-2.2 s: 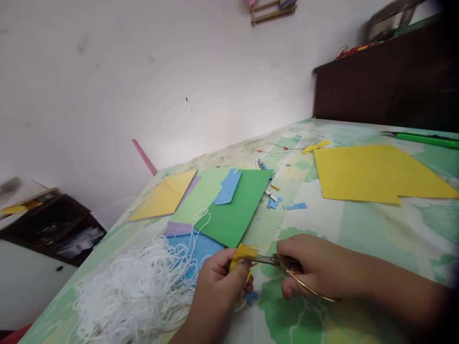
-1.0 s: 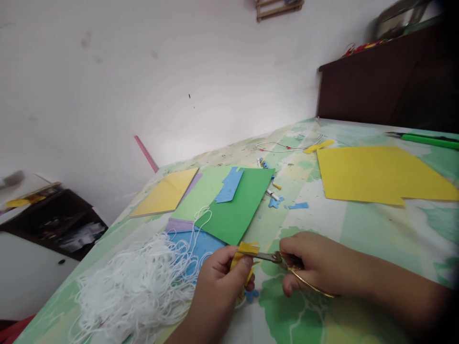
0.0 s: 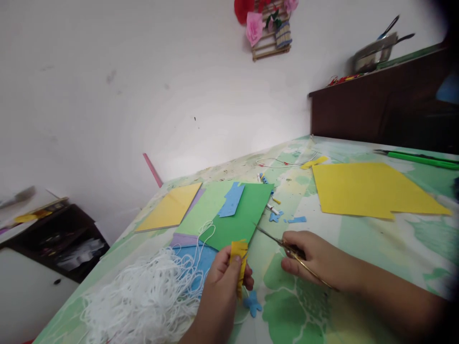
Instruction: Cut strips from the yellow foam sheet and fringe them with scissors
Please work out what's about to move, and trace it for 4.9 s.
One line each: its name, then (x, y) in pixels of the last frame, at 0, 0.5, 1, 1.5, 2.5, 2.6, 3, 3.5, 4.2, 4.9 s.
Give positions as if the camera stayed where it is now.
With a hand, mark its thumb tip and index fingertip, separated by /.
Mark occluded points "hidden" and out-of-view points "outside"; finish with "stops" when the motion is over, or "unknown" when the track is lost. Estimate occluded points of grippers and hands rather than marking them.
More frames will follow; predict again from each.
gold-handled scissors: (288, 249) (280, 266) (280, 268) (280, 267) (280, 267) (281, 266) (280, 265) (281, 267) (279, 266) (279, 271)
fringed yellow foam strip: (240, 261) (248, 265) (253, 267) (252, 265) (253, 268) (252, 268) (248, 264) (255, 269) (246, 262) (256, 273)
left hand: (241, 252)/(244, 254) (250, 258)/(252, 260) (256, 259)/(256, 265) (255, 261)/(255, 269) (253, 263)/(256, 266) (252, 263)/(256, 265) (246, 258)/(250, 261) (255, 264)/(255, 267) (245, 258)/(248, 262) (257, 265)/(256, 271)
right hand: (281, 265)/(296, 261) (283, 291)/(295, 278) (281, 296)/(293, 279) (280, 296)/(292, 278) (280, 296)/(292, 277) (281, 293)/(293, 277) (281, 291)/(294, 277) (281, 297)/(293, 280) (282, 295)/(293, 277) (281, 301)/(291, 282)

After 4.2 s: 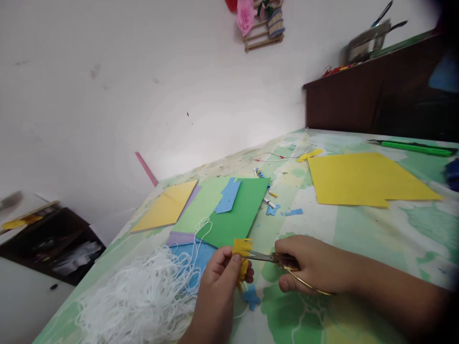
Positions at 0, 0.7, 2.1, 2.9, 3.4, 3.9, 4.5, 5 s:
fringed yellow foam strip: (243, 256) (253, 267) (247, 259) (252, 267) (254, 275) (251, 265) (256, 264) (257, 266)
left hand: (242, 253)/(245, 256) (254, 259)/(253, 265) (245, 252)/(249, 254) (253, 259)/(252, 262) (255, 262)/(250, 262) (256, 260)/(245, 255) (260, 267)/(239, 253) (259, 268)/(240, 254)

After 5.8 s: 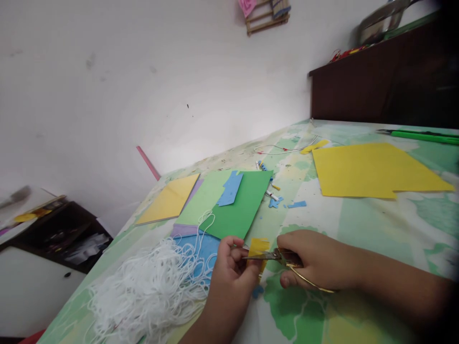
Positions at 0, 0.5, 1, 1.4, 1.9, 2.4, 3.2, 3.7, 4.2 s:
gold-handled scissors: (279, 256) (279, 255) (279, 254) (280, 251) (292, 214) (295, 211) (301, 212) stops
fringed yellow foam strip: (259, 255) (259, 255) (259, 258) (254, 249) (256, 255) (270, 243) (261, 241) (256, 239) (259, 245)
left hand: (261, 256)/(243, 245) (260, 256)/(244, 244) (259, 256)/(242, 243) (256, 248)/(246, 242) (256, 246)/(258, 245) (268, 250)/(265, 248) (268, 244)/(251, 228) (272, 242)/(275, 242) (276, 247)/(272, 242)
right hand: (281, 283)/(294, 264) (281, 280)/(292, 263) (281, 280)/(291, 261) (281, 275)/(293, 258) (277, 234)/(278, 227) (280, 228)/(286, 225) (277, 227)/(284, 225) (276, 232)/(284, 229) (278, 231)/(284, 229)

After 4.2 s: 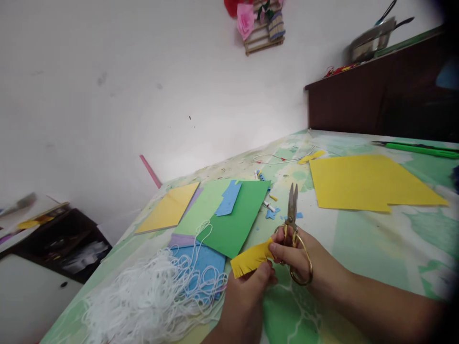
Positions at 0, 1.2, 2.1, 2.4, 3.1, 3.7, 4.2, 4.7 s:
gold-handled scissors: (292, 227) (274, 276) (272, 278) (273, 278) (273, 276) (269, 274) (268, 271) (271, 261)
fringed yellow foam strip: (252, 259) (217, 246) (218, 253) (217, 252) (224, 255) (232, 256) (233, 257) (242, 248)
left hand: (268, 262)/(265, 256) (226, 247)/(229, 274) (227, 250)/(223, 272) (228, 251)/(223, 271) (234, 255)/(231, 278) (242, 257)/(244, 260) (245, 258)/(246, 258) (204, 258)/(205, 261)
right hand: (271, 245)/(277, 243) (270, 290)/(281, 292) (271, 298)/(283, 295) (273, 303)/(286, 297) (272, 299)/(280, 295) (269, 294)/(280, 291) (268, 292)/(279, 288) (269, 279)/(282, 279)

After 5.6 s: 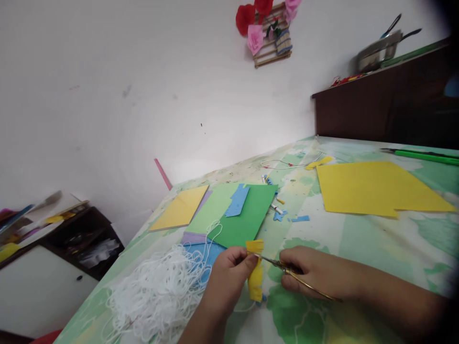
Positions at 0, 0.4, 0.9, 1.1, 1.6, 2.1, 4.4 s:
gold-handled scissors: (283, 267) (285, 272) (281, 265) (273, 250) (286, 236) (284, 249) (288, 225)
fringed yellow foam strip: (255, 270) (256, 279) (261, 270) (249, 243) (262, 255) (255, 253) (323, 246)
left hand: (258, 255)/(258, 265) (261, 260)/(261, 268) (263, 256)/(263, 258) (264, 248)/(263, 253) (268, 246)/(265, 245) (257, 242)/(258, 243) (309, 253)/(317, 240)
right hand: (283, 283)/(294, 280) (288, 290)/(298, 283) (286, 287)/(292, 278) (276, 269)/(284, 263) (281, 249)/(294, 249) (285, 264)/(298, 258) (288, 233)/(295, 233)

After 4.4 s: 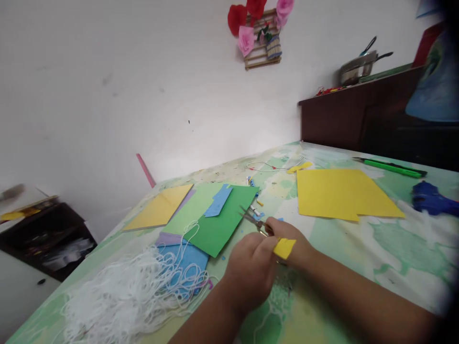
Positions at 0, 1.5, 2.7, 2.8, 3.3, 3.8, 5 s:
gold-handled scissors: (261, 226) (258, 255) stops
fringed yellow foam strip: (284, 248) (230, 259) (231, 264) stops
left hand: (270, 255)/(279, 243) (232, 251)/(232, 253) (230, 256)/(229, 259) (230, 257)/(229, 259) (230, 257)/(229, 260) stops
right hand: (260, 234)/(267, 234) (257, 270)/(271, 266) (258, 275)/(271, 267) stops

